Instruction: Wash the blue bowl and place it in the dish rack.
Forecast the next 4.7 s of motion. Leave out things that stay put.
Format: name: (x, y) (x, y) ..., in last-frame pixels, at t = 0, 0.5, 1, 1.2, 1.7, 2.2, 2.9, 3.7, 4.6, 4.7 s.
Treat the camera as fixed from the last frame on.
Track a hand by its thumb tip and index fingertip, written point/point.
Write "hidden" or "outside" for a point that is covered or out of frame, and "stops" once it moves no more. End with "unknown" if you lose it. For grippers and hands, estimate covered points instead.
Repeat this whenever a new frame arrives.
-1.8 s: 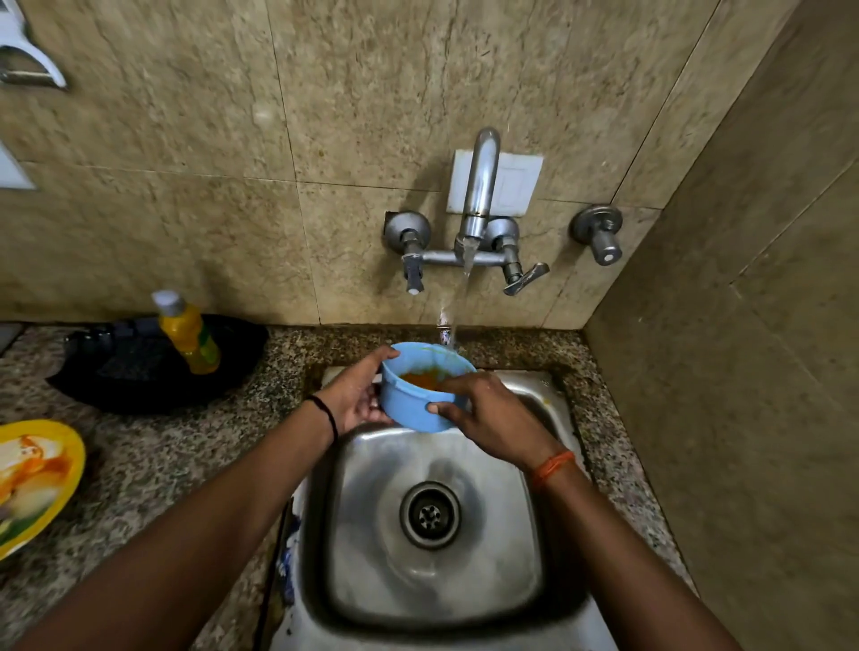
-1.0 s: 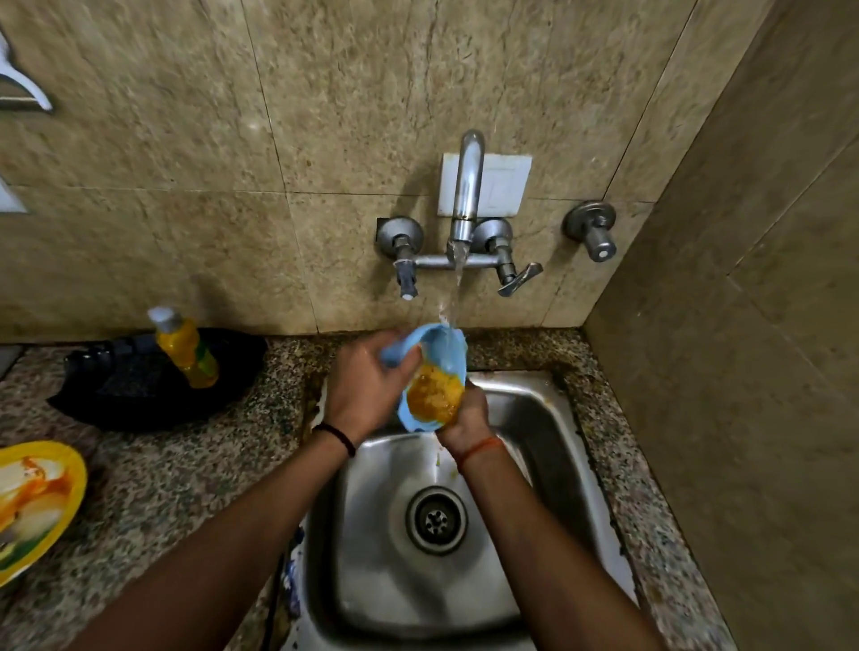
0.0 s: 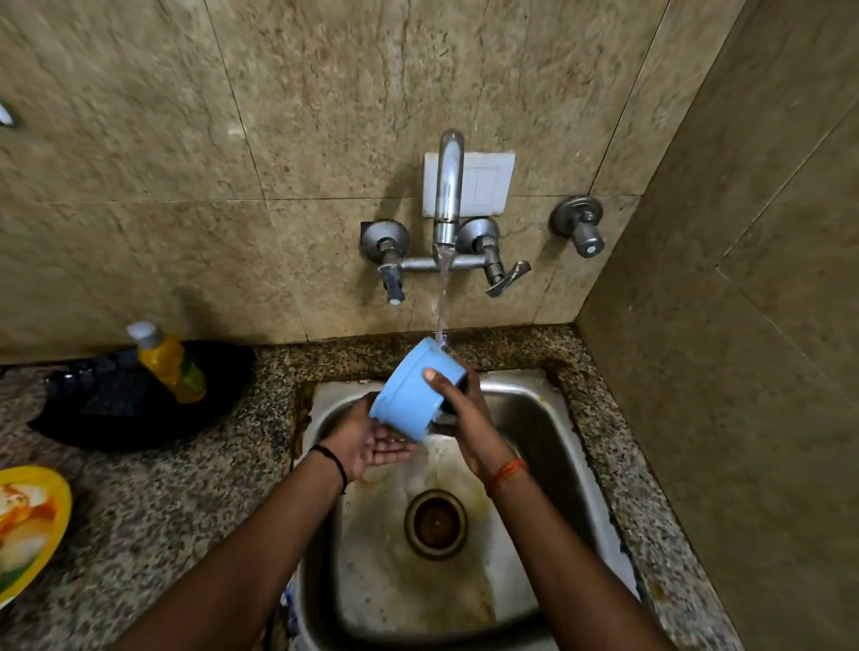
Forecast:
blue plastic bowl: (417, 389) (411, 380) (422, 365) (427, 352) (444, 348) (434, 356) (415, 348) (434, 363) (435, 382) (427, 380)
left hand: (384, 390)/(412, 414) (387, 377)/(413, 374) (384, 353)/(406, 348) (380, 331)/(409, 332) (474, 373)/(447, 311) (404, 326)/(441, 343) (376, 332)/(421, 334) (402, 335)/(448, 349) (403, 353)/(446, 370) (397, 353)/(438, 367)
right hand: (420, 375)/(441, 359) (390, 389)/(405, 337) (453, 316)/(441, 338) (453, 334)/(438, 340) (465, 320)/(440, 332) (396, 372)/(395, 351) (386, 353)/(412, 380) (425, 384)/(411, 393) (418, 392)/(414, 403) (421, 376)/(432, 362)

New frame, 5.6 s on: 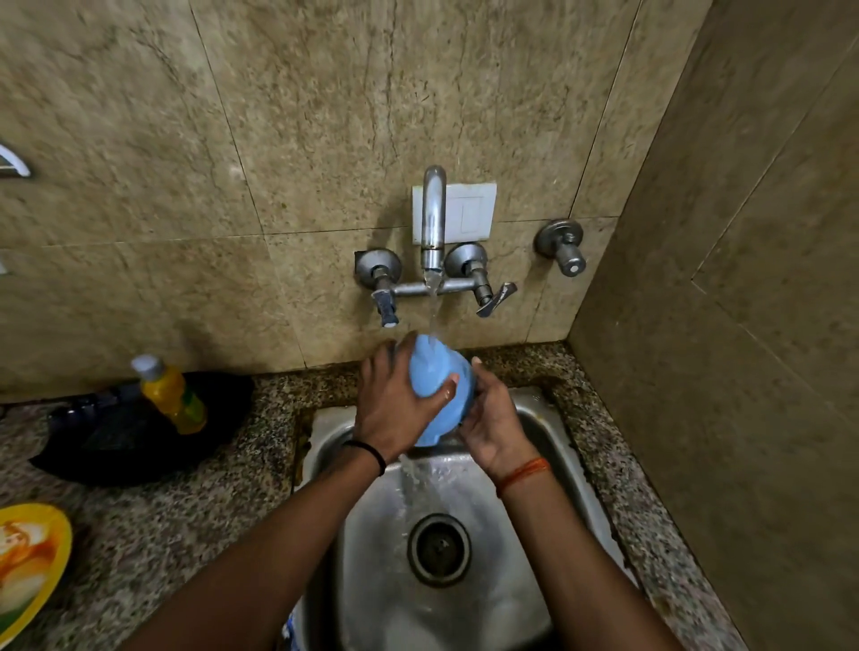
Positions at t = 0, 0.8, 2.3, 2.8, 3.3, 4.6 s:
blue plastic bowl: (438, 389) (441, 394) (431, 391) (440, 389) (453, 406) outside
left hand: (453, 375)/(417, 336) (455, 336)/(457, 356) (422, 357)/(443, 376) (463, 376)/(423, 342) (458, 451)/(476, 356) outside
right hand: (466, 360)/(439, 364) (455, 374)/(450, 367) (481, 303)/(493, 289) (476, 378)/(461, 372) (448, 424)/(445, 413) outside/(54, 461)

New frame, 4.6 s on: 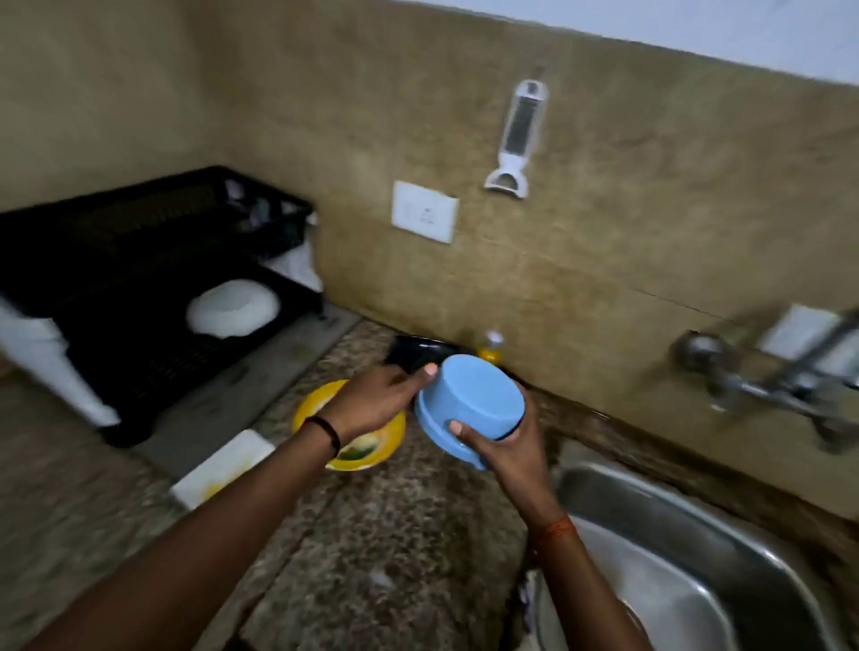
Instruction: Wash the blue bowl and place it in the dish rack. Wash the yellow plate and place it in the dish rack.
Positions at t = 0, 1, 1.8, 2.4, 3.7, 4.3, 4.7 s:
blue plastic bowl: (470, 407) (161, 367) hidden hidden (142, 343) (142, 343) hidden
yellow-rimmed plate with white underside: (349, 427) (349, 427) (349, 427) (349, 427) (364, 435) (387, 447) (506, 488)
left hand: (439, 364)/(419, 403) (60, 322)/(76, 277) (61, 330)/(74, 280) (79, 327)/(61, 279) (313, 438)/(304, 435) (347, 444)/(343, 433) (476, 484)/(483, 474)
right hand: (450, 428)/(499, 379) (146, 390)/(182, 337) unknown

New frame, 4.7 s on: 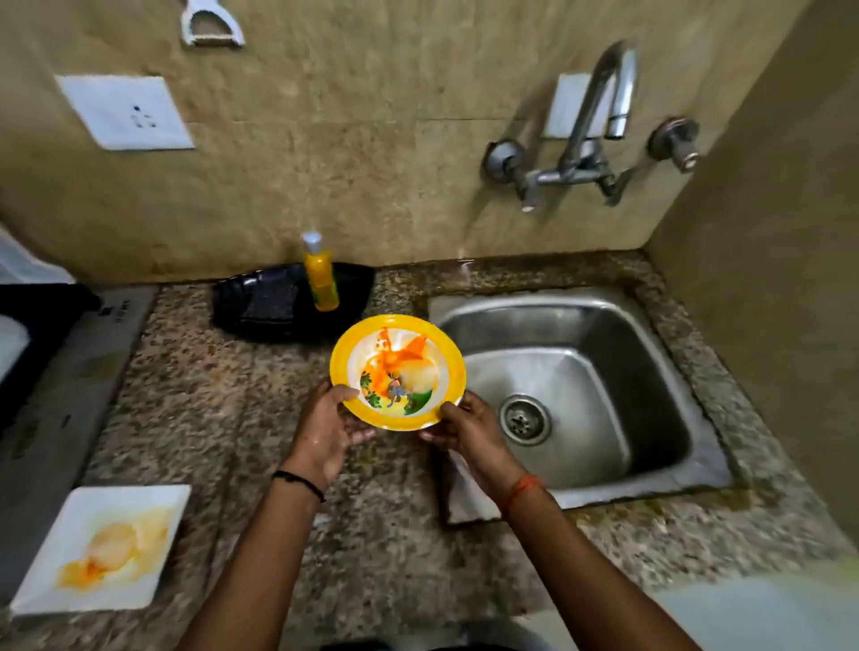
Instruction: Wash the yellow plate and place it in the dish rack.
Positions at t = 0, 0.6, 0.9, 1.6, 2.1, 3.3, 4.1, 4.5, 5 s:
yellow-rimmed plate with white underside: (397, 372) (530, 319) (557, 305) (562, 290) (555, 290) (571, 303) (573, 303) (573, 314) (577, 307)
left hand: (360, 391)/(364, 376) (493, 336)/(497, 317) (519, 317)/(523, 303) (525, 305)/(526, 290) (522, 305)/(521, 291) (529, 321)/(541, 311) (534, 318)/(539, 303) (529, 326)/(539, 317) (531, 321)/(540, 317)
right hand: (439, 407)/(432, 401) (617, 270)/(621, 261) (616, 199)/(622, 192) (620, 192)/(623, 194) (609, 214)/(613, 202) (552, 327)/(531, 310) (583, 330)/(581, 306) (553, 331)/(545, 308) (544, 327)/(538, 302)

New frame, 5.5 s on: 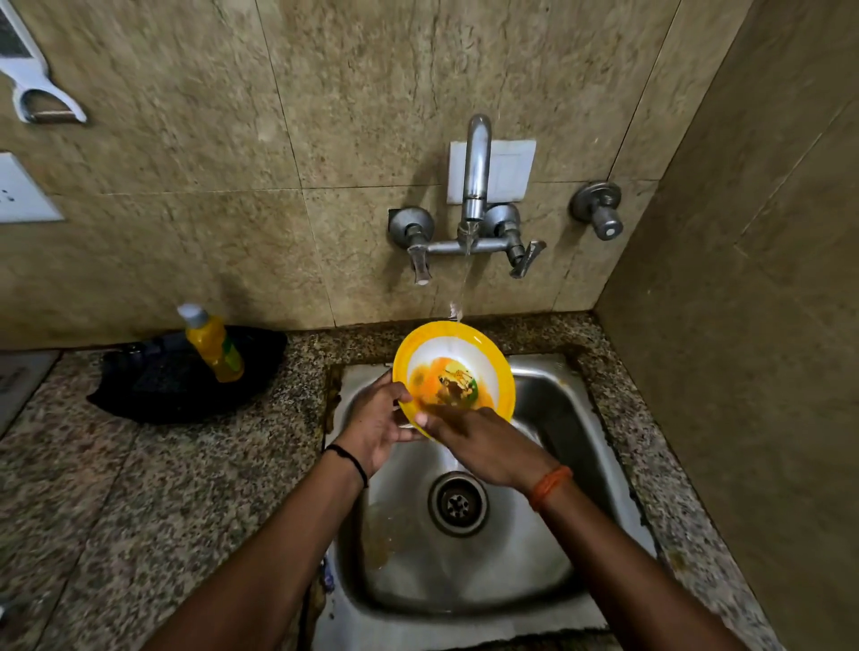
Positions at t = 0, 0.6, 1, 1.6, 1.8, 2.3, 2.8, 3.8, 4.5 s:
yellow-rimmed plate with white underside: (454, 380) (469, 380) (450, 364) (455, 345) (471, 357) (471, 349) (449, 345) (448, 362) (472, 370)
left hand: (410, 400)/(424, 375) (416, 402)/(431, 395) (404, 380)/(416, 372) (411, 339)/(423, 344) (467, 348)/(456, 319) (504, 367)/(467, 294) (485, 367)/(461, 297) (480, 379)/(449, 311) (421, 347)/(431, 341)
right hand: (418, 418)/(411, 416) (417, 418)/(417, 389) (428, 415)/(445, 400) (446, 380)/(459, 370) (493, 322)/(484, 344) (516, 321)/(484, 325) (525, 244)/(517, 263) (485, 343)/(474, 347) (535, 353)/(510, 353)

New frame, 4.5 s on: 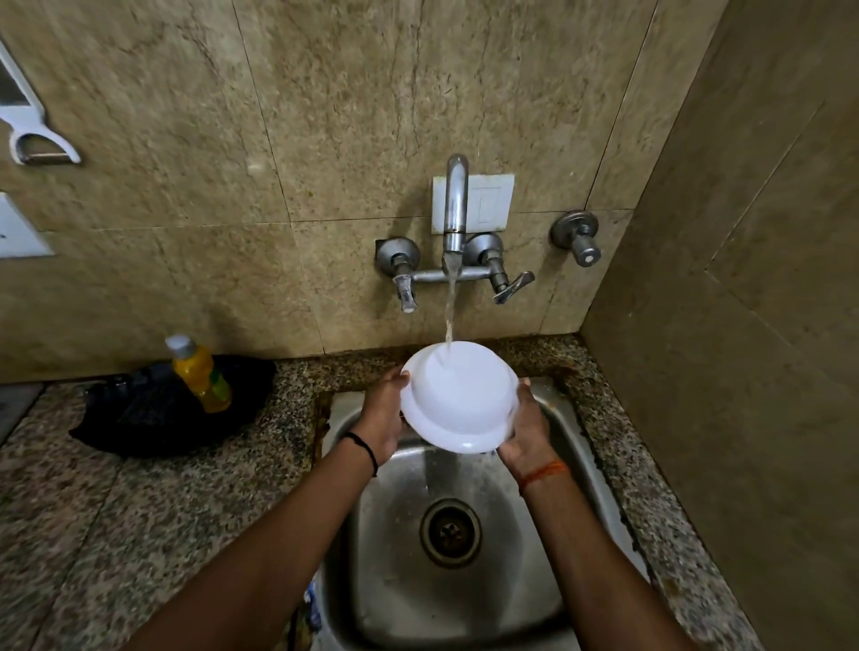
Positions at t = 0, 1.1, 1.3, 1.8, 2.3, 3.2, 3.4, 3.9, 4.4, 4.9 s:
yellow-rimmed plate with white underside: (459, 396) (400, 396) (402, 397) (461, 410) (443, 412) (449, 414) (432, 420) (441, 403) (439, 401) (445, 406)
left hand: (408, 374)/(418, 368) (334, 370)/(365, 388) (336, 364)/(367, 381) (401, 362)/(423, 383) (383, 366)/(404, 387) (410, 374)/(430, 413) (405, 364)/(444, 401) (406, 382)/(430, 388) (394, 385)/(415, 386) (398, 385)/(420, 387)
right hand: (520, 378)/(496, 378) (449, 364)/(436, 358) (453, 367)/(441, 366) (507, 389)/(495, 386) (491, 390)/(484, 393) (451, 408)/(461, 380) (438, 442)/(431, 405) (442, 388)/(431, 377) (443, 410)/(433, 384) (443, 426)/(432, 388)

